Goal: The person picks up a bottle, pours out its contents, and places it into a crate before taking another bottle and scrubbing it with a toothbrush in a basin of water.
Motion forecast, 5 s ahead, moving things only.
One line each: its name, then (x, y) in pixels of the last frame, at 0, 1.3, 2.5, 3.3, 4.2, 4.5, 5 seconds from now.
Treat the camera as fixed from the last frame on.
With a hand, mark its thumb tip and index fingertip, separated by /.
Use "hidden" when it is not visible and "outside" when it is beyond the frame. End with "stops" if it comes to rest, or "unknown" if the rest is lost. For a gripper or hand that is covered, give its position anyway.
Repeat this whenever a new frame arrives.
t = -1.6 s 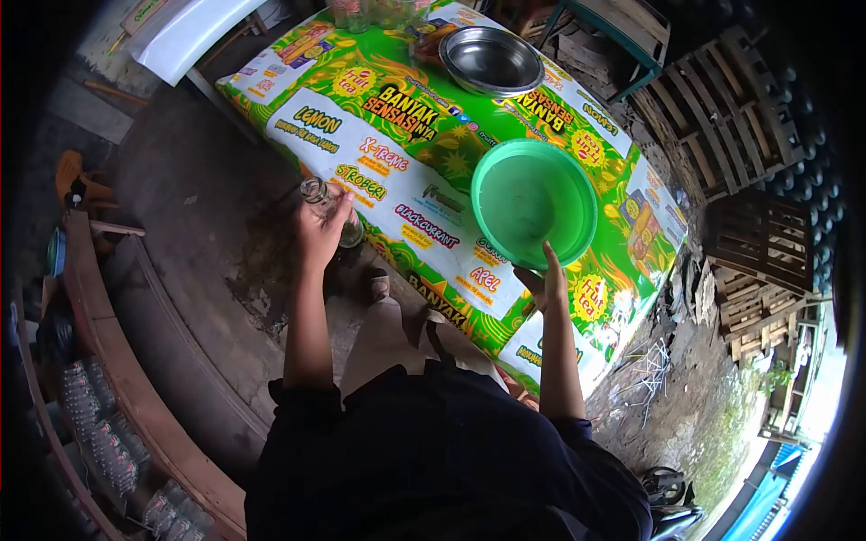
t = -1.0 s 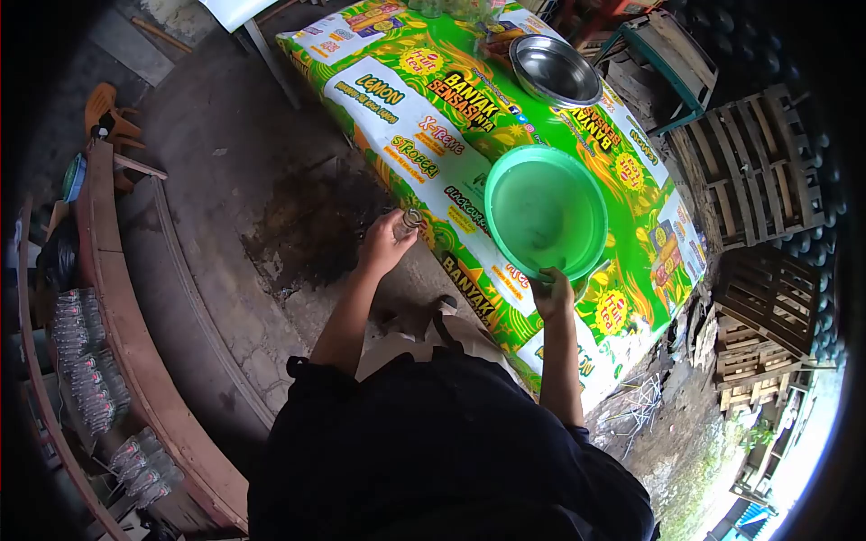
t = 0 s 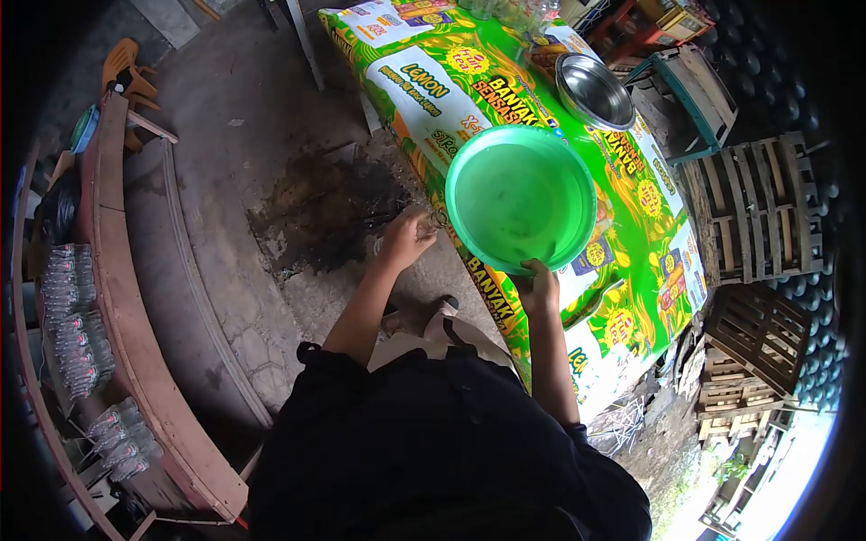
clear glass bottle with red label: (411, 230) (411, 225) (374, 195) (325, 145) (309, 92) (300, 103) (257, 72)
green plastic basin: (521, 200) (518, 192) (525, 196) (571, 237) stops
left hand: (434, 234)/(426, 215) (431, 227)/(427, 207) (377, 175)/(375, 179) (326, 125)/(324, 126) (264, 76)/(273, 77) (258, 97)/(264, 97) (232, 64)/(230, 62)
right hand: (526, 261)/(525, 250) (527, 253)/(528, 240) (529, 256)/(526, 247) (560, 287)/(559, 281) (586, 281)/(581, 282) (596, 295)/(614, 312) (599, 301)/(625, 316)

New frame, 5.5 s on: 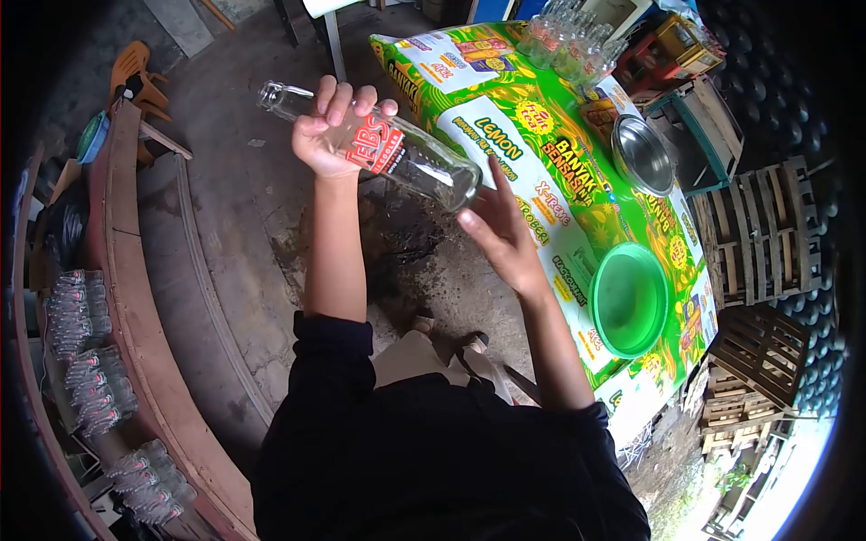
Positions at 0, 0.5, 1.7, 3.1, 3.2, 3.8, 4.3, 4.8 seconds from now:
clear glass bottle with red label: (376, 145) (385, 172) (372, 146) (366, 186) (369, 194) (340, 178) (398, 147) (437, 147)
left hand: (319, 126)/(319, 116) (351, 147)/(364, 135) (331, 140)/(347, 102) (331, 170)/(355, 152) (337, 179)/(359, 168) (329, 174)/(352, 165) (381, 159)/(409, 142) (415, 152)/(450, 143)
right hand: (459, 217)/(494, 163) (430, 229)/(467, 168) (436, 197)/(455, 158) (617, 324)/(642, 313) (643, 351)/(662, 348) (647, 417)/(662, 411) (641, 436)/(653, 433) (632, 414)/(643, 408)

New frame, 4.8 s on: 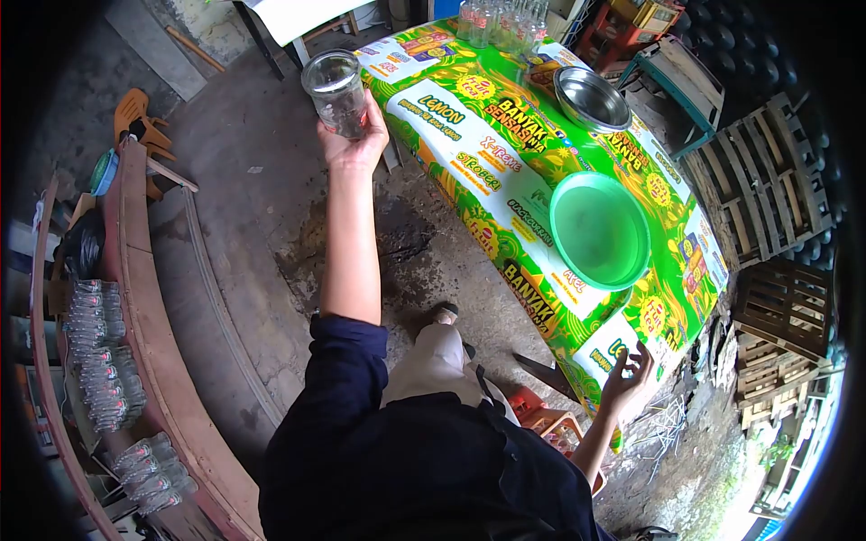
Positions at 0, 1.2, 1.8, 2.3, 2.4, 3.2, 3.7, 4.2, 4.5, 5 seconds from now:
clear glass bottle with red label: (338, 97) (459, 39) (495, 24) (508, 168) (518, 163) (508, 176) (482, 225) (471, 220) (465, 223) (456, 220)
green plastic basin: (599, 231) (599, 231) (598, 231) (598, 231) (598, 232) (598, 231) (590, 225) (571, 210) (569, 209) (559, 203)
left hand: (322, 104)/(348, 93) (428, 2)/outside (508, 15)/outside (523, 180)/(523, 160) (528, 170)/(533, 153) (517, 197)/(515, 175) (479, 242)/(489, 216) (472, 237)/(480, 209) (466, 237)/(476, 209) (458, 233)/(467, 206)
right hand: (627, 351)/(639, 342) (625, 276)/(643, 267) (605, 278)/(609, 280) (593, 280)/(584, 273) (593, 280)/(583, 272) (588, 277)/(581, 267) (584, 276)/(578, 268) (571, 264)/(564, 258) (571, 263)/(565, 256) (566, 255)/(560, 248)

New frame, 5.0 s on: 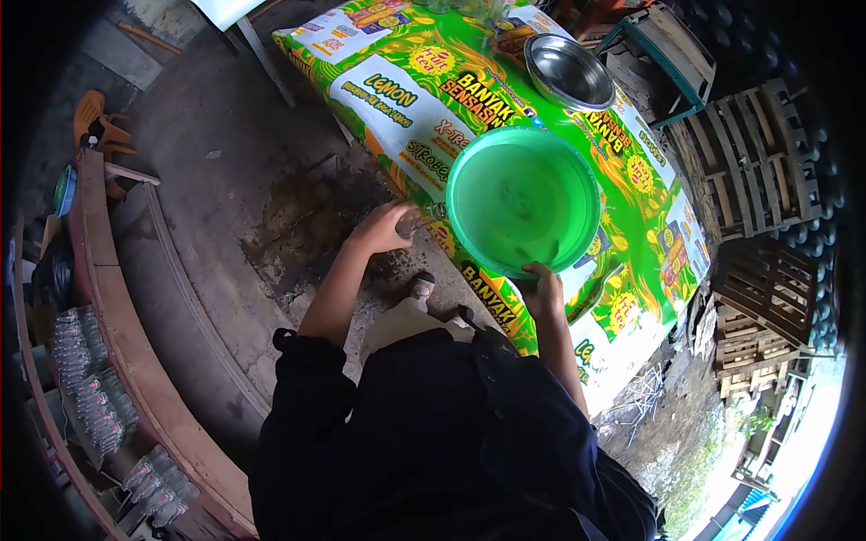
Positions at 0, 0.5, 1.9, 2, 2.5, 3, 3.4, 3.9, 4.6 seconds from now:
clear glass bottle with red label: (406, 223) (401, 231) (395, 227) (397, 227) (327, 204) (310, 189) stops
green plastic basin: (522, 204) (514, 200) (502, 191) (500, 190) (532, 212) (562, 243) stops
left hand: (409, 237)/(418, 206) (410, 241)/(411, 213) (405, 238)/(402, 209) (406, 238)/(404, 211) (340, 195)/(322, 184) (316, 176)/(302, 165) (330, 182)/(314, 169) (311, 172)/(291, 165) (289, 178)/(274, 139)
right hand: (527, 264)/(522, 252) (527, 260)/(519, 245) (520, 249)/(513, 241) (519, 249)/(513, 239) (538, 272)/(531, 255) (557, 292)/(555, 279) (556, 293)/(553, 284) (558, 287)/(552, 277) (404, 218)/(409, 169)

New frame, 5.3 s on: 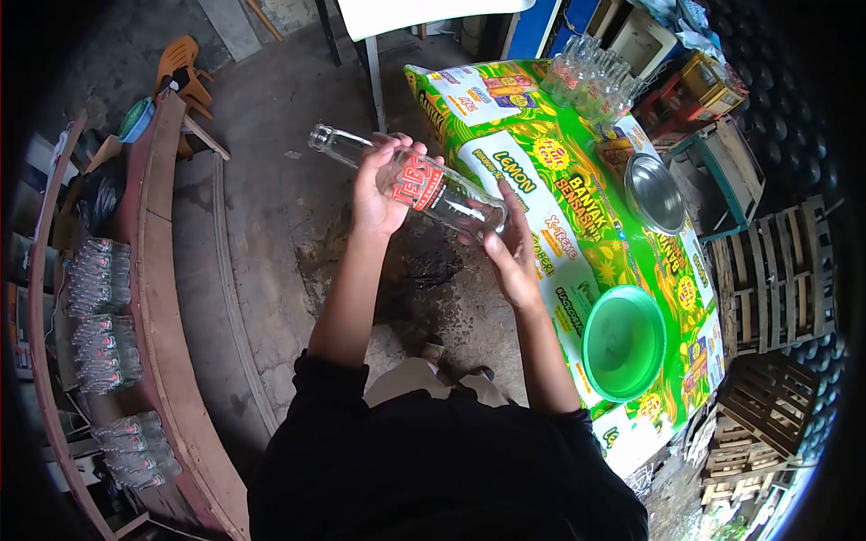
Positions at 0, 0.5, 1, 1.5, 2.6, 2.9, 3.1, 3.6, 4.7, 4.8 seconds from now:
clear glass bottle with red label: (414, 181) (416, 182) (412, 189) (392, 180) (364, 150) (394, 125) (403, 122) (437, 124) (597, 241) (599, 239)
left hand: (381, 148)/(391, 145) (378, 143)/(389, 149) (380, 157)/(387, 161) (363, 157)/(365, 155) (354, 148)/(358, 142) (363, 130)/(371, 119) (364, 122)/(378, 110) (395, 122)/(410, 109) (614, 233)/(606, 230) (616, 242)/(610, 237)
right hand: (470, 241)/(506, 183) (468, 227)/(480, 191) (447, 229)/(476, 182) (480, 183)/(466, 180) (615, 378)/(610, 392) (610, 381)/(604, 389) (607, 376)/(599, 377) (617, 385)/(615, 384) (623, 434)/(615, 436) (626, 439)/(619, 437)

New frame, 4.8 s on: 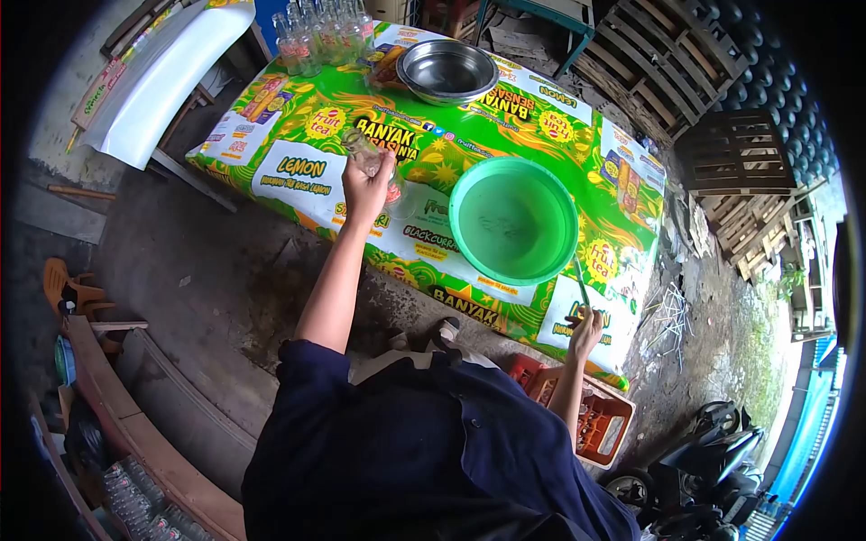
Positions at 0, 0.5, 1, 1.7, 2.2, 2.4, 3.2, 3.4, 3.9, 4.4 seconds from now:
clear glass bottle with red label: (372, 168) (404, 175) (406, 178) (424, 178) (429, 183) (427, 179) (433, 168) (436, 177) (448, 190) (443, 187)
toothbrush: (583, 289) (576, 253) (538, 256) (543, 244) (502, 150) (468, 143) (557, 191) (541, 256) (543, 206) (537, 175)
left hand: (391, 155)/(384, 155) (428, 177)/(419, 172) (431, 186)/(421, 175) (443, 191)/(433, 171) (449, 194)/(442, 170) (445, 196)/(438, 176) (455, 182)/(445, 165) (459, 188)/(446, 170) (468, 202)/(457, 185) (462, 200)/(452, 183)
right hand: (591, 308)/(583, 312) (614, 285)/(617, 275) (576, 268)/(577, 264) (604, 252)/(583, 258) (520, 115)/(521, 121) (469, 117)/(474, 114) (633, 187)/(613, 198) (587, 262)/(578, 275) (604, 221)/(600, 238) (581, 155)/(590, 171)

